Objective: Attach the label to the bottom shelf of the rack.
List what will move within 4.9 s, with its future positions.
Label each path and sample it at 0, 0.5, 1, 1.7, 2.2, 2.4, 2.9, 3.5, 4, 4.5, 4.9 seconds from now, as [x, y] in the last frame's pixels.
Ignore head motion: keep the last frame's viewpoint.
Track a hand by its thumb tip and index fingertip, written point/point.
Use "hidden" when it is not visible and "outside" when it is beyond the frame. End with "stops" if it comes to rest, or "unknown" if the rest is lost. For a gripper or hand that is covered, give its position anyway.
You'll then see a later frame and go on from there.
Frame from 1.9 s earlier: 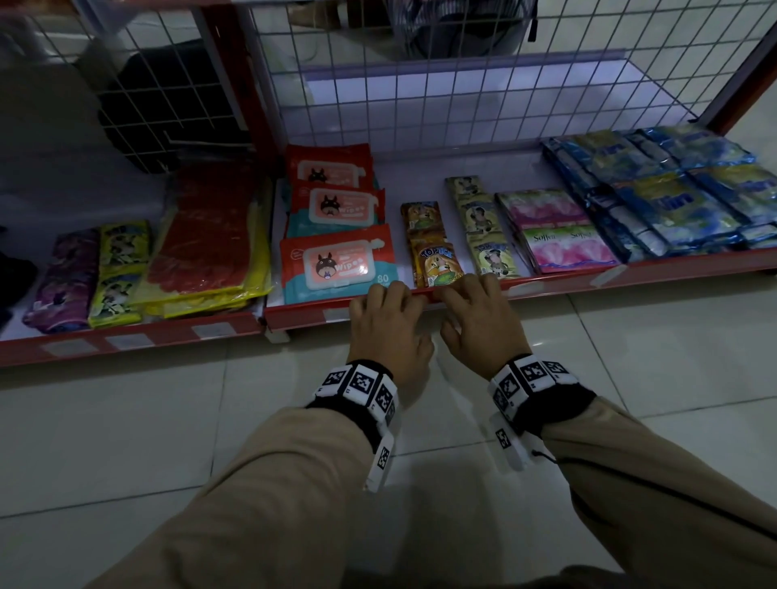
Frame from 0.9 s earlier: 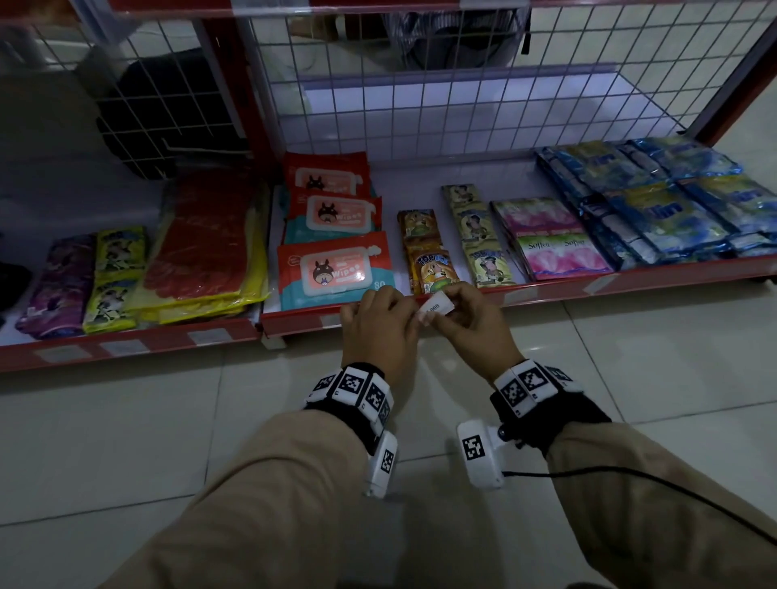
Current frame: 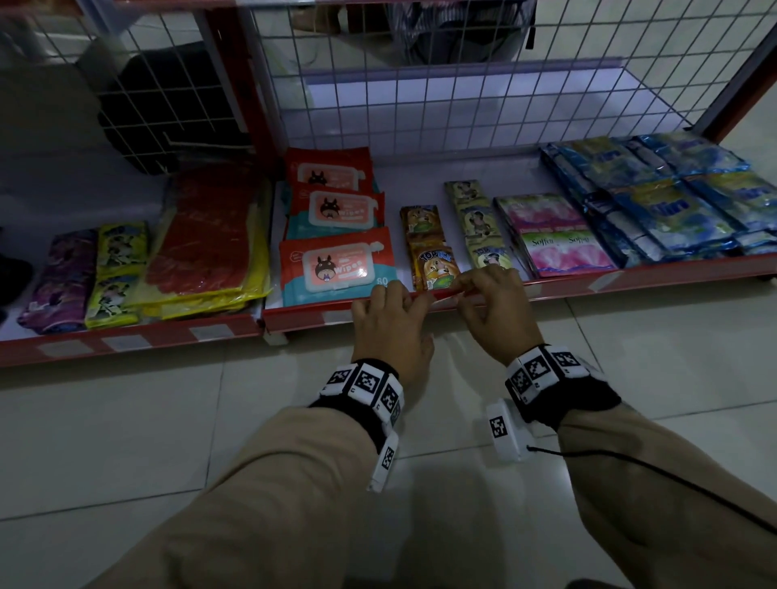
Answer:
small white price label: [529, 290] [529, 290] [529, 290] [518, 292] [523, 293] [522, 292] [524, 292] [517, 296] [528, 296] [530, 276] [506, 289]
left hand: [430, 332]/[424, 294] [425, 326]/[423, 294] [415, 323]/[419, 294] [431, 326]/[444, 293] [475, 320]/[490, 283] [474, 317]/[491, 283] [477, 319]/[493, 287] [477, 320]/[491, 289] [476, 319]/[491, 289] [485, 312]/[488, 285] [492, 294]/[480, 291]
right hand: [462, 298]/[457, 289] [467, 305]/[464, 300] [467, 306]/[464, 300] [530, 313]/[518, 291] [534, 307]/[525, 289] [536, 309]/[528, 292] [538, 310]/[525, 292] [529, 314]/[531, 303] [525, 304]/[522, 297] [525, 273]/[529, 272] [501, 287]/[499, 284]

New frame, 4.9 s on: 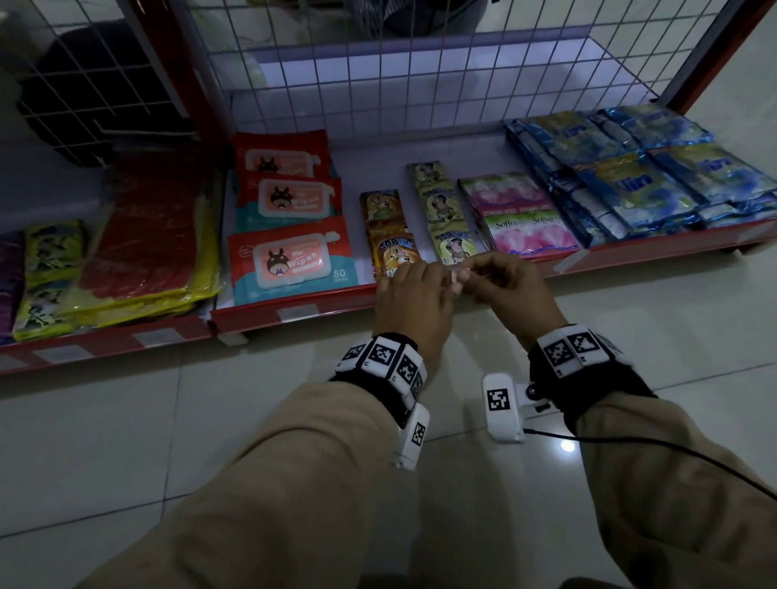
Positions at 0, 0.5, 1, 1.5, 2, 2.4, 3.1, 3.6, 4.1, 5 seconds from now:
small white price label: [459, 278] [459, 283] [458, 287] [470, 266] [471, 277] [472, 278] stops
left hand: [452, 282]/[442, 279] [444, 287]/[443, 282] [445, 289]/[441, 280] [449, 287]/[445, 284] [455, 297]/[454, 272] [457, 298]/[452, 273] [452, 295]/[450, 273] [451, 299]/[449, 275] [441, 314]/[448, 282] [435, 318]/[447, 276]
right hand: [461, 274]/[460, 271] [464, 274]/[470, 275] [472, 273]/[469, 250] [493, 261]/[487, 257] [492, 279]/[484, 272] [489, 283]/[489, 278] [490, 284]/[492, 279] [496, 285]/[494, 275] [508, 296]/[506, 269] [506, 314]/[491, 276]

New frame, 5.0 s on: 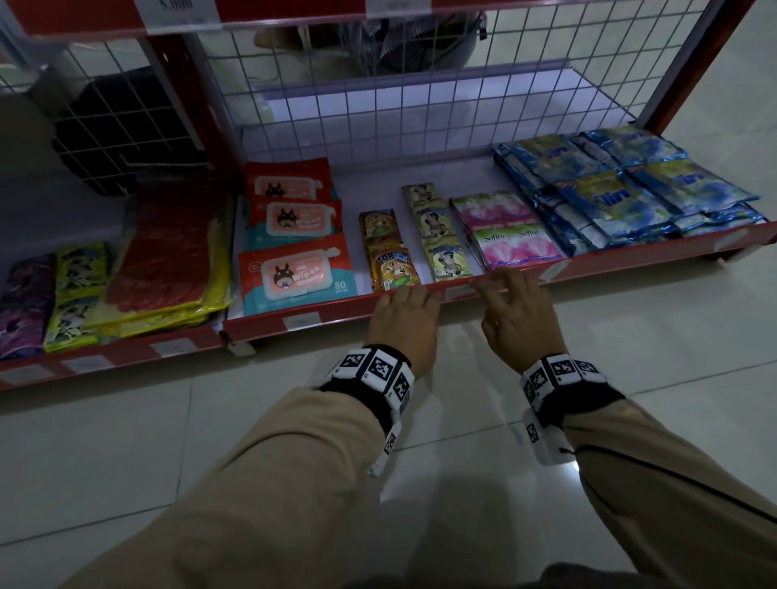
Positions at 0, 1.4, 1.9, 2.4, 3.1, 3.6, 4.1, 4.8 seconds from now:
left hand: [428, 324]/[439, 286] [455, 285]/[447, 266] [442, 282]/[437, 286] [442, 278]/[434, 284] [444, 283]/[436, 285] [452, 292]/[446, 269] [453, 295]/[444, 286] [457, 287]/[441, 282]
right hand: [496, 320]/[480, 286] [475, 274]/[471, 274] [453, 288]/[456, 282] [458, 282]/[458, 282] [459, 288]/[451, 266] [472, 279]/[467, 270] [480, 294]/[476, 282] [481, 286]/[478, 278]

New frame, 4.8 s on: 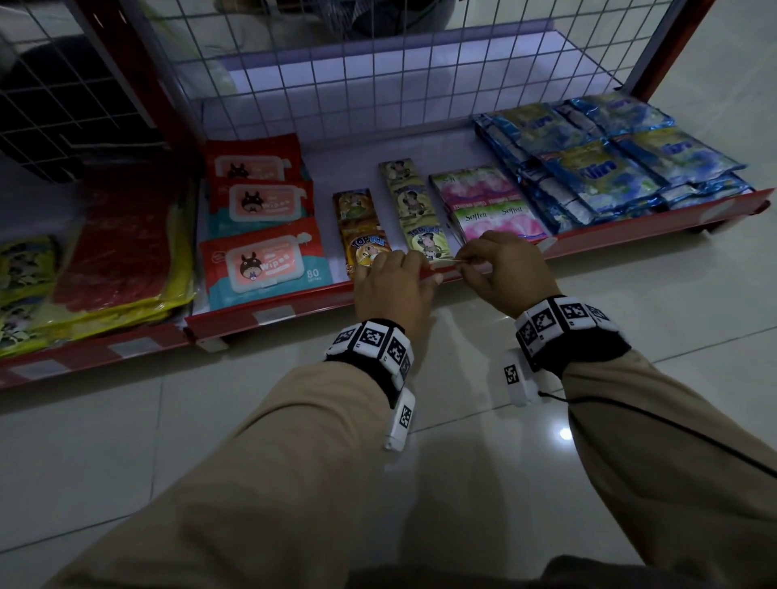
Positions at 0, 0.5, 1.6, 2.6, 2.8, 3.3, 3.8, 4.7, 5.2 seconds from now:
left hand: [437, 270]/[421, 265] [427, 274]/[421, 270] [425, 280]/[425, 264] [413, 287]/[424, 268] [417, 287]/[422, 272] [418, 288]/[425, 265] [416, 294]/[425, 268] [410, 295]/[421, 268] [410, 300]/[408, 276]
right hand: [463, 268]/[460, 260] [462, 265]/[459, 258] [463, 268]/[462, 263] [465, 273]/[462, 269] [465, 272]/[462, 268] [467, 274]/[465, 268] [474, 283]/[466, 267] [479, 286]/[467, 265] [495, 285]/[487, 257]

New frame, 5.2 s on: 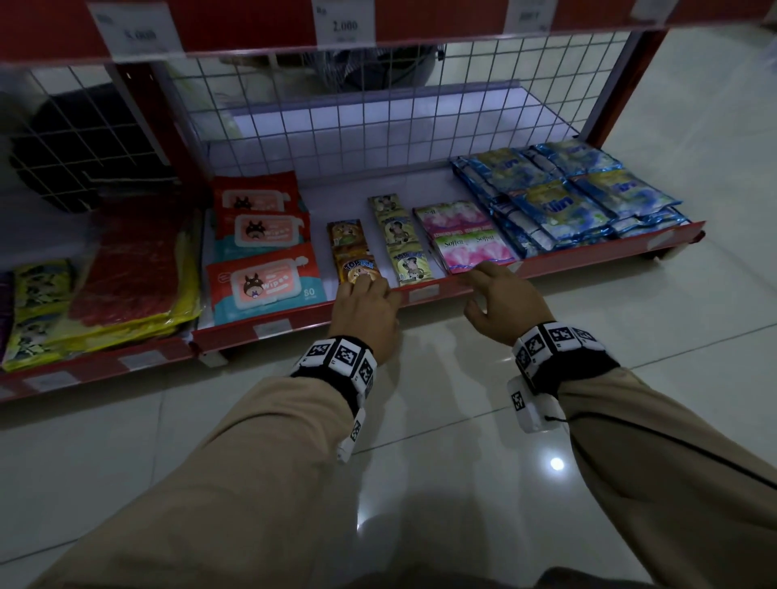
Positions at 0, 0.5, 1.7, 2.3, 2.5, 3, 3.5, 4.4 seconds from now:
small white price label: [529, 15] [529, 15] [529, 15] [529, 15] [529, 15] [520, 15] outside outside
left hand: [396, 314]/[393, 293] [400, 201]/[402, 183] [476, 45]/outside [486, 42]/outside [509, 27]/outside [510, 47]/outside outside outside
right hand: [470, 300]/[463, 276] [468, 184]/[460, 161] [550, 32]/outside [544, 18]/outside [552, 11]/outside [534, 17]/outside outside outside

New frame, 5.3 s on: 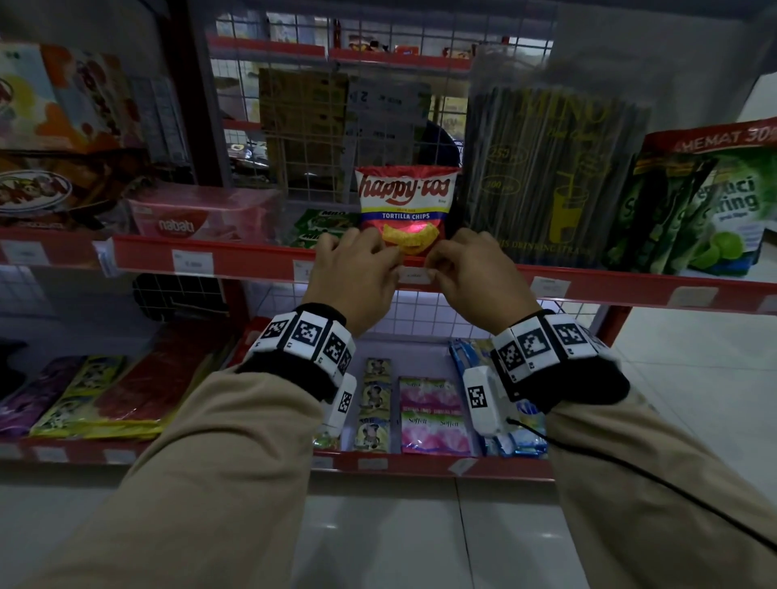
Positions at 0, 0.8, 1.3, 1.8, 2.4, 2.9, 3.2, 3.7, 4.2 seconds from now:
small white price label: [550, 287] [550, 287] [548, 288] [546, 289] [553, 275] [540, 268] stops
left hand: [395, 265]/[388, 263] [400, 266]/[392, 261] [443, 273]/[431, 267] [523, 296]/[521, 270] [525, 291]/[520, 278] [533, 271]/[518, 266] [537, 274]/[527, 265] [541, 279]/[527, 272] [540, 281]/[518, 277]
right hand: [429, 268]/[427, 261] [432, 272]/[427, 264] [502, 284]/[506, 269] [564, 292]/[558, 276] [550, 273]/[551, 268] [551, 268]/[554, 261] [553, 274]/[559, 261] [550, 276]/[550, 263] [552, 268]/[547, 265]

